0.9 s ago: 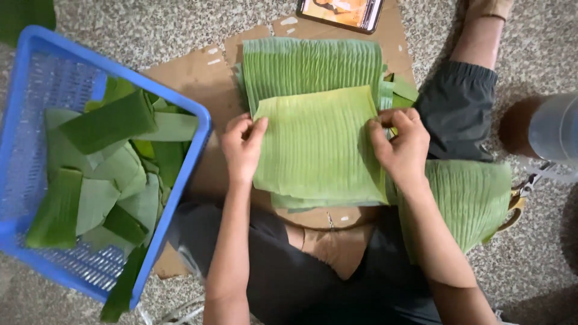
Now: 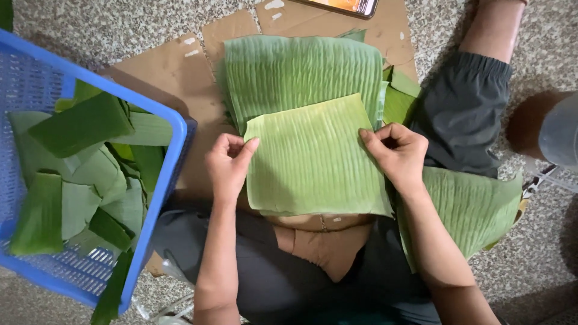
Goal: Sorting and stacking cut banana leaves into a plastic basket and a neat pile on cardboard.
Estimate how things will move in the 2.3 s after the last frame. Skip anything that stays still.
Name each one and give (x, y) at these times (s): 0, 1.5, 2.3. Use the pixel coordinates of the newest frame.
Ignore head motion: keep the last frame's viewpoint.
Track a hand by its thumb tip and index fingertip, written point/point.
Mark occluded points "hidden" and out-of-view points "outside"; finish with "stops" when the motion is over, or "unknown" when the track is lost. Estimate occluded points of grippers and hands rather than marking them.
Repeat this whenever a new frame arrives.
left hand: (258, 142)/(247, 147) (269, 130)/(248, 122) (102, 120)/(105, 127)
right hand: (366, 134)/(373, 145) (309, 159)/(298, 125) (277, 172)/(276, 135)

